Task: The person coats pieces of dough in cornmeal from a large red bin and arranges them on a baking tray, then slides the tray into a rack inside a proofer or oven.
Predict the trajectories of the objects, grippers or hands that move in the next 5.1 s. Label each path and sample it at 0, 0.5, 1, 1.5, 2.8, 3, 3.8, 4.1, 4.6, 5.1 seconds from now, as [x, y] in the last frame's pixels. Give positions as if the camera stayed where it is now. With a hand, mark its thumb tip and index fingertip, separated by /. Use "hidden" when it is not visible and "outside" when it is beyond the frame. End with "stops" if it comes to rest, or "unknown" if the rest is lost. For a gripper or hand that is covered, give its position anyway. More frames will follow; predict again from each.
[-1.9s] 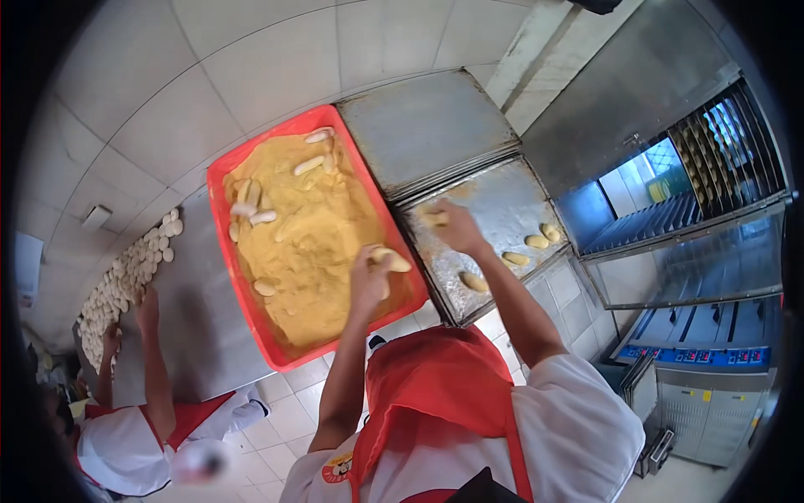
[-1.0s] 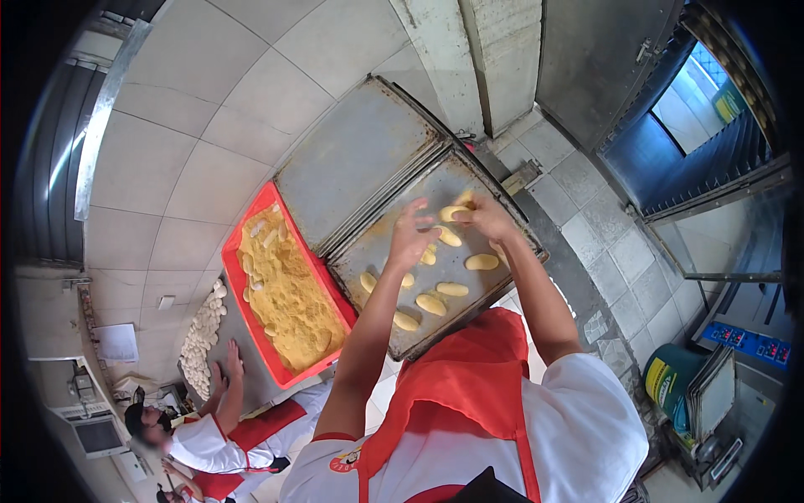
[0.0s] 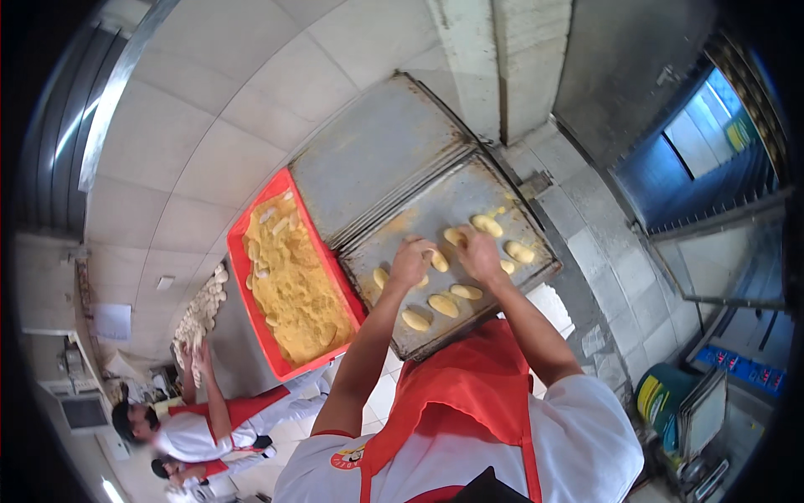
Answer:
oval dough piece: hidden hidden hidden hidden hidden hidden hidden hidden [428, 219] [437, 196]
left hand: [433, 253]/[434, 244] [305, 348]/[277, 333] [282, 272]/[259, 260] [267, 219]/[263, 225] [284, 286]/[279, 279] [299, 300]/[295, 291] [321, 309]/[317, 305] [310, 311]/[306, 294] [382, 251]/[377, 244] [432, 187]/[430, 183]
right hand: [464, 243]/[463, 233] [343, 341]/[343, 308] [286, 275]/[289, 245] [297, 197]/[313, 182] [289, 253]/[287, 241] [326, 261]/[322, 245] [319, 300]/[313, 292] [315, 300]/[316, 291] [416, 235]/[425, 221] [439, 201]/[448, 199]

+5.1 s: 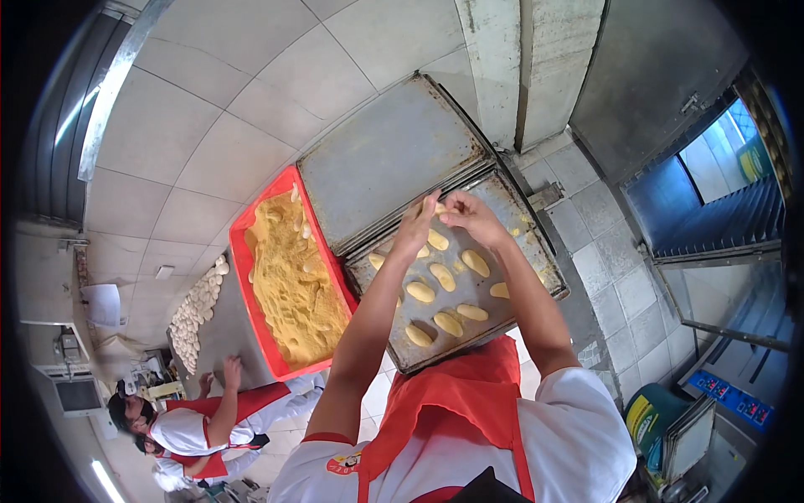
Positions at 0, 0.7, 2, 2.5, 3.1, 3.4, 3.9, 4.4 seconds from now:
metal baking tray: [455, 268] [455, 268] [455, 268] [440, 284] [462, 267] [507, 294] [665, 241] [753, 188]
oval dough piece: [441, 207] [472, 196] [502, 188] stops
left hand: [438, 202]/[435, 196] [424, 252]/[422, 239] [387, 272]/[390, 259] [404, 344]/[393, 331] [429, 368]/[437, 365] [473, 369]/[475, 355] [602, 298]/[600, 284] [703, 196]/[701, 189]
right hand: [444, 217]/[453, 214] [480, 208]/[481, 197] [450, 236]/[440, 221] [451, 245]/[450, 230] [553, 236]/[563, 243] [577, 273]/[578, 281] [688, 293]/[684, 300] [755, 278]/[747, 288]

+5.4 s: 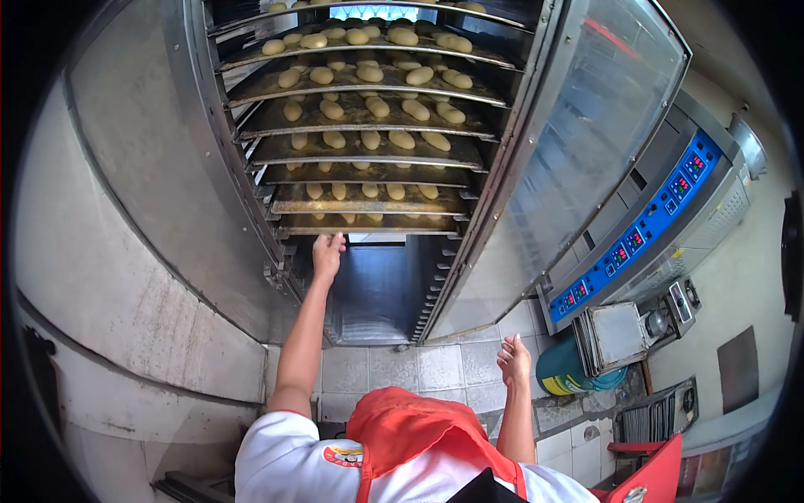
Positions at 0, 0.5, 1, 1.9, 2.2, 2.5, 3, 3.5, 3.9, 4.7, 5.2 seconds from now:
metal baking tray: [368, 223] [348, 227] hidden hidden hidden hidden hidden hidden hidden hidden hidden
left hand: [337, 233]/[338, 237] [381, 444]/[377, 437] outside unknown
right hand: [515, 333]/[503, 338] [427, 433]/[423, 434] outside unknown

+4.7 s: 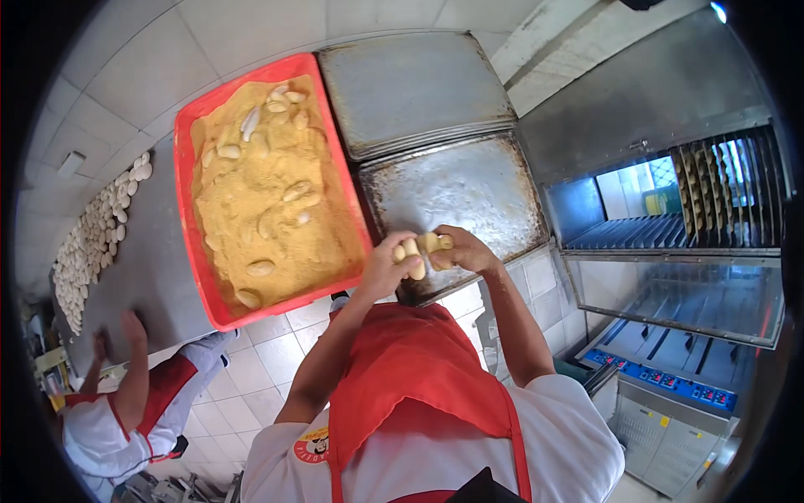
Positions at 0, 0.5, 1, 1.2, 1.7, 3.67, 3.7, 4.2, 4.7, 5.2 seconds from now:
oval dough piece: [442, 243] [488, 229] [518, 219] [519, 216] [526, 223] stops
oval dough piece: hidden [465, 245] [497, 228] [495, 235] [502, 235] stops
oval dough piece: hidden hidden hidden hidden hidden [409, 203] [424, 203] [483, 193] [499, 187] [511, 191]
left hand: [417, 258]/[411, 239] [442, 256]/[443, 241] [489, 230]/[495, 217] [483, 236]/[490, 230] [448, 268]/[451, 254] [365, 220]/[365, 207] [384, 219]/[383, 206] [433, 210]/[433, 197] [474, 197]/[479, 186] [427, 206]/[430, 196]
right hand: [430, 259]/[427, 243] [478, 237]/[480, 231] [517, 217]/[519, 213] [518, 216]/[517, 209] [465, 251]/[463, 245] [392, 223]/[391, 204] [409, 221]/[409, 203] [470, 204]/[474, 197] [493, 190]/[497, 186] [484, 206]/[482, 198]

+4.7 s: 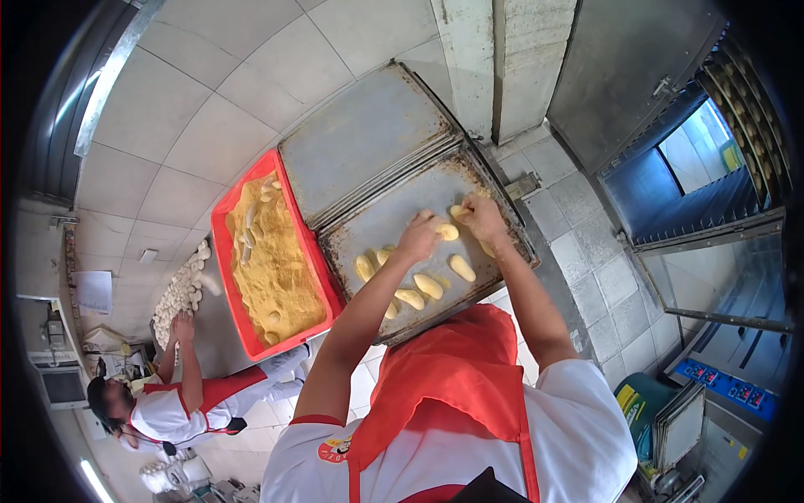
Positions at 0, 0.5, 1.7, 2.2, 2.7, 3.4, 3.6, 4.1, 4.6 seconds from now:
oval dough piece: hidden hidden hidden hidden hidden hidden [340, 229] [415, 194] [445, 171]
left hand: [439, 229]/[444, 216] [389, 250]/[393, 239] [293, 308]/[286, 295] [263, 291]/[257, 288] [268, 301]/[261, 294] [291, 278]/[290, 270] [336, 247]/[336, 239] [384, 223]/[379, 215] [422, 203]/[423, 185]
right hand: [462, 215]/[467, 210] [444, 238]/[442, 230] [313, 292]/[302, 285] [276, 231]/[279, 230] [263, 233]/[261, 227] [290, 277]/[296, 266] [347, 241]/[354, 229] [419, 204]/[421, 199] [444, 176]/[445, 171]

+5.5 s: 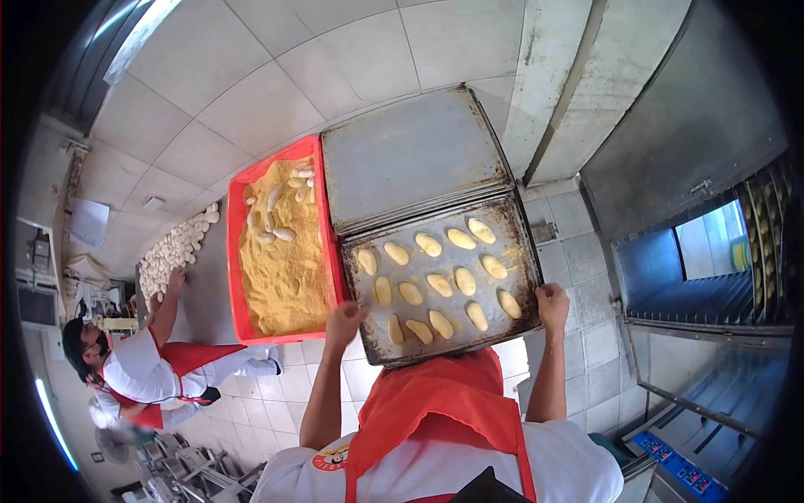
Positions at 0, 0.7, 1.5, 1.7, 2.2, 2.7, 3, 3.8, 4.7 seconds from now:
metal baking tray with darkened edges: [440, 277] [437, 291] [443, 281] [437, 293] [450, 288] [493, 293] [497, 282] [438, 300] hidden
left hand: [372, 310]/[362, 304] [396, 354]/[391, 345] [407, 357]/[413, 354] [412, 351]/[418, 348] [411, 345]/[418, 346] [441, 286]/[447, 290] [452, 264]/[459, 269] [433, 276]/[444, 279] [346, 344]/[344, 321]
right hand: [541, 287]/[544, 285] [542, 294]/[548, 299] [533, 293]/[539, 294] [531, 292]/[535, 299] [536, 329]/[538, 337] [509, 378]/[501, 386] [506, 369]/[498, 373] [466, 409]/[484, 396] [400, 399]/[398, 372]

